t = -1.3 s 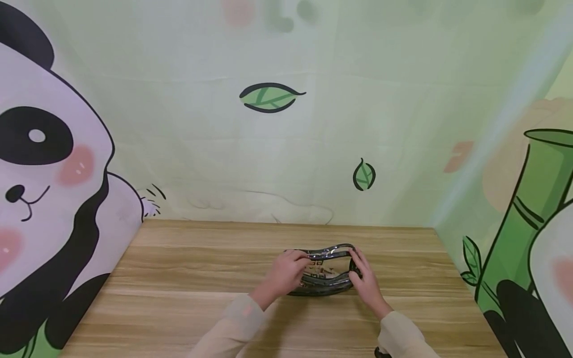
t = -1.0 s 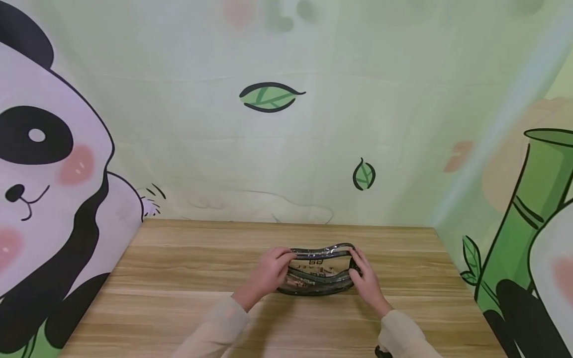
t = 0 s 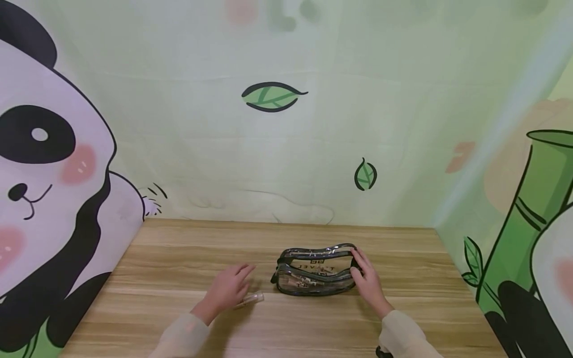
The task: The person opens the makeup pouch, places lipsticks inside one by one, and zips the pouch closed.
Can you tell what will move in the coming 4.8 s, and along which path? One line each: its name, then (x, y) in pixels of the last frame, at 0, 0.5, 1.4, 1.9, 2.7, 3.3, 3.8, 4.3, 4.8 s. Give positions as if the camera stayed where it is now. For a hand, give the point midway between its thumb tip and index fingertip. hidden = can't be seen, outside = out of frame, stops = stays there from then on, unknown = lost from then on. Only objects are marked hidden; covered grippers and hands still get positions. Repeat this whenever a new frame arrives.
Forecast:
pink and silver lipstick: (249, 300) (249, 300) (250, 301) (250, 301) (248, 280) (251, 269) (257, 261) (267, 258) (283, 256)
left hand: (253, 267) (249, 282) (247, 291) (247, 290) (244, 272) (249, 262) (254, 255) (262, 252) (276, 250)

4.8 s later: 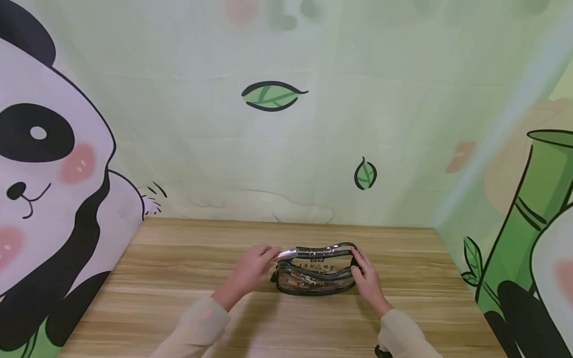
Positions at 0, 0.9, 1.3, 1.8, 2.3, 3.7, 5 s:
pink and silver lipstick: (283, 256) (308, 257) (308, 260) (312, 263) (313, 267) hidden (325, 270)
left hand: (276, 249) (299, 251) (302, 253) (306, 255) (305, 257) (306, 252) (312, 261)

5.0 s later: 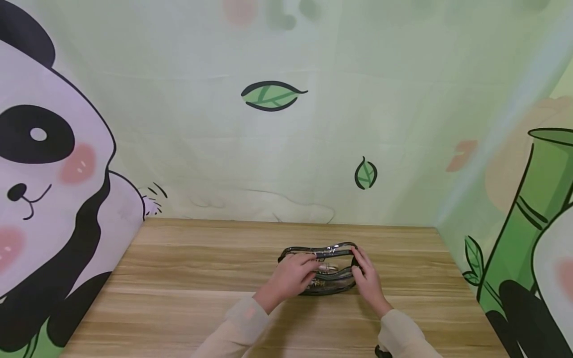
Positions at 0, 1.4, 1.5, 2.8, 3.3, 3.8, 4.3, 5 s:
left hand: (313, 261) (288, 253) stops
right hand: (345, 249) (345, 248) (345, 248) (345, 246) (354, 246) (353, 253) (350, 261) (347, 263)

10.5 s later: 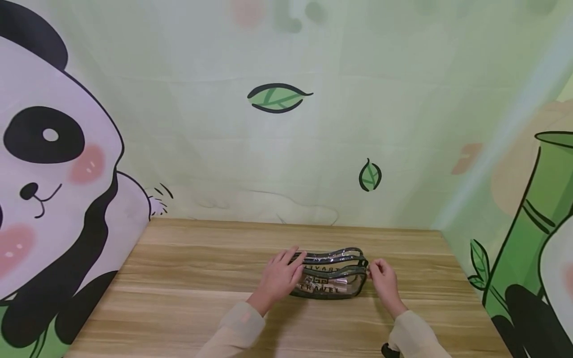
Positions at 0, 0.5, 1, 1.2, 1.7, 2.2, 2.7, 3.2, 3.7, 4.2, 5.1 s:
right hand: (361, 259) (361, 258) (359, 255) (360, 255) (363, 259) (361, 254) (356, 251) (349, 253) (345, 253) (331, 255) (322, 258)

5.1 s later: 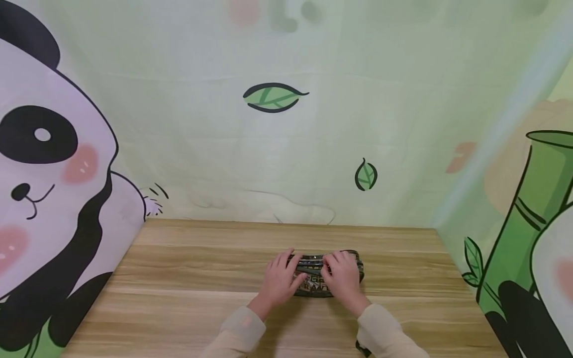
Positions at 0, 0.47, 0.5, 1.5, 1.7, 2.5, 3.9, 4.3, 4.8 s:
left hand: (300, 256) (299, 256) (299, 256) (295, 253) (294, 251) (294, 250) (296, 249) (309, 250) (315, 254)
right hand: (319, 257) (312, 258) (312, 258) (311, 256) (316, 255) (325, 254) (347, 255) stops

